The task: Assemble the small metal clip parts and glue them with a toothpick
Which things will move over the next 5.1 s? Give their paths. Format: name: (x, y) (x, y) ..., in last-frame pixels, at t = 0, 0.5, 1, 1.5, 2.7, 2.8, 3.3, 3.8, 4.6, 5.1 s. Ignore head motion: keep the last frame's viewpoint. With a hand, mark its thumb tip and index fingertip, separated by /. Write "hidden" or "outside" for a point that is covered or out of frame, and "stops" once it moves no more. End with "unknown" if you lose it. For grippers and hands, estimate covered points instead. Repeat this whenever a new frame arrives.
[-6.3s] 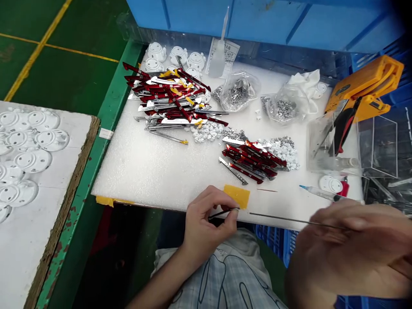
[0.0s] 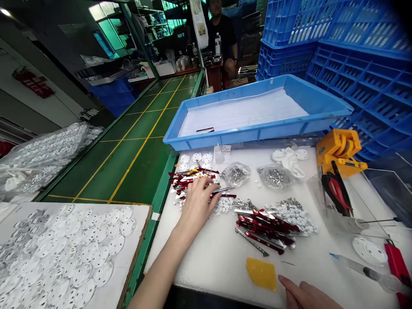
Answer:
red and silver metal clip: hidden (224, 192) (230, 220) (246, 255) (229, 269) (230, 273) (230, 293) (250, 294) (252, 304) (254, 305)
red and silver metal clip: hidden hidden (226, 221) (249, 262) (222, 249) stops
left hand: (217, 192)/(220, 190) (218, 192)/(222, 193) (231, 221)/(232, 227) (239, 258)/(245, 255) (213, 273)/(219, 274) (222, 280)/(226, 279) (242, 290)/(248, 288) (244, 296)/(255, 284) (244, 307)/(254, 291) (244, 307)/(254, 290)

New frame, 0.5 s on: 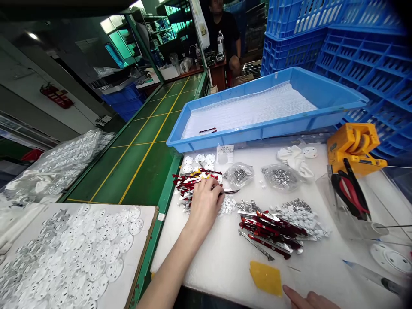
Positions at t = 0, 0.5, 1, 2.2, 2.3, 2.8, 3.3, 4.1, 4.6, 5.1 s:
red and silver metal clip: (227, 192) (230, 221) (246, 257) (229, 271) (230, 275) (230, 295) (248, 298) (250, 308) outside (246, 300)
red and silver metal clip: hidden (227, 222) (250, 265) (224, 251) stops
left hand: (221, 193)/(224, 193) (231, 222)/(233, 228) (239, 260)/(246, 258) (214, 274)/(218, 275) (223, 281)/(226, 281) (243, 293)/(249, 291) (243, 300)/(255, 288) outside/(253, 295) outside/(253, 294) (236, 295)/(244, 294)

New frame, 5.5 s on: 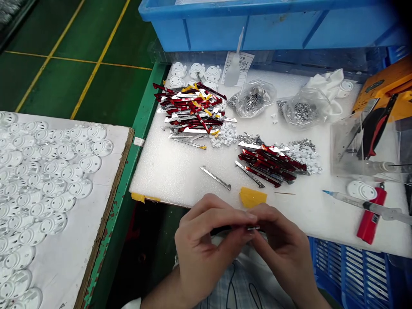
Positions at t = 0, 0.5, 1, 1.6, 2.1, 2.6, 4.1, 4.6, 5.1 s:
red and silver metal clip: (238, 227) (232, 234) (236, 232) (176, 187) (192, 211) (197, 228) (209, 106) outside hidden
red and silver metal clip: (216, 178) (216, 178) (216, 178) (213, 181) (226, 208) (230, 221) (267, 208) hidden hidden
left hand: (261, 227)/(263, 225) (250, 234)/(254, 229) (258, 231)/(256, 226) (191, 185)/(188, 191) (226, 203)/(224, 210) (243, 220)/(233, 225) (213, 94)/(222, 101) outside unknown
right hand: (241, 223)/(242, 227) (251, 219)/(250, 224) (248, 223)/(248, 227) (221, 180)/(221, 189) (237, 205)/(236, 213) (240, 211)/(239, 217) (261, 207)/(251, 208) unknown

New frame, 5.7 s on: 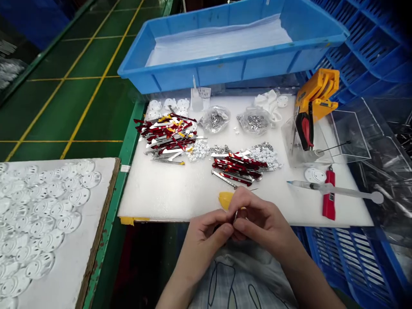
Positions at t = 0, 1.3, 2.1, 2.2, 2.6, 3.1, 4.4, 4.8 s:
red and silver metal clip: (234, 219) (226, 223) (225, 223) (225, 222) (224, 229) (221, 232) (224, 202) (219, 202)
left hand: (238, 225)/(246, 233) (233, 220)/(237, 222) (228, 220)/(230, 222) (230, 222)/(231, 220) (234, 228)/(233, 224) (232, 227)/(234, 231) (217, 199)/(219, 204) (215, 199)/(217, 203)
right hand: (233, 220)/(226, 221) (229, 219)/(226, 221) (231, 221)/(228, 223) (232, 220)/(229, 223) (234, 223)/(230, 228) (234, 225)/(232, 229) (269, 219)/(262, 221) (268, 203)/(268, 196)

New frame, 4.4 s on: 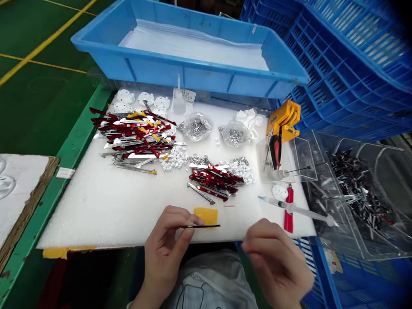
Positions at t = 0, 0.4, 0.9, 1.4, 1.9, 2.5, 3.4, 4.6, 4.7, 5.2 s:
red and silver metal clip: (201, 226) (194, 227) (193, 236) (192, 242) (194, 236) stops
wooden toothpick: (229, 206) (229, 206) (230, 207) (240, 210) (219, 216) (218, 217) (208, 223) (210, 223) (219, 218) (220, 217)
left hand: (193, 223)/(195, 229) (191, 222)/(193, 227) (197, 235)/(202, 239) (200, 241)/(204, 246) (195, 232)/(198, 237) (197, 232)/(199, 236) (196, 231)/(198, 235) (195, 231)/(197, 235) (194, 232)/(196, 235) (191, 231)/(192, 234)
right hand: (247, 245)/(241, 250) (244, 222)/(244, 215) (234, 207)/(233, 211) (250, 203)/(248, 208) (222, 213)/(219, 219) (223, 212)/(222, 217) (212, 217)/(210, 221) (215, 216)/(214, 221) (222, 213)/(221, 217) (221, 215)/(218, 219)

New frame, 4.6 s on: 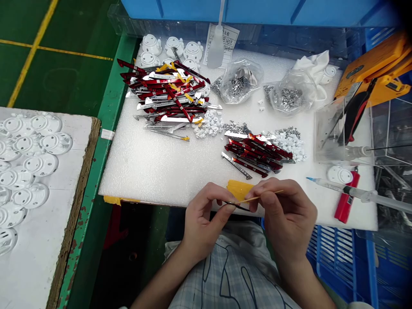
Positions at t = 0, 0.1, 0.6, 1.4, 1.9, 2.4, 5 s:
long thin metal rod with black end: (388, 149) (388, 149) (388, 149) (388, 149) (388, 149) (388, 149) (329, 214)
wooden toothpick: (259, 197) (270, 193) (259, 192) (260, 197) (258, 198) (258, 198) (272, 191)
right hand: (262, 190)/(260, 195) (270, 187)/(266, 192) (259, 190)/(255, 193) (266, 192)/(261, 194) (263, 193)/(260, 194) (263, 192)/(259, 194) (377, 223)/(329, 204)

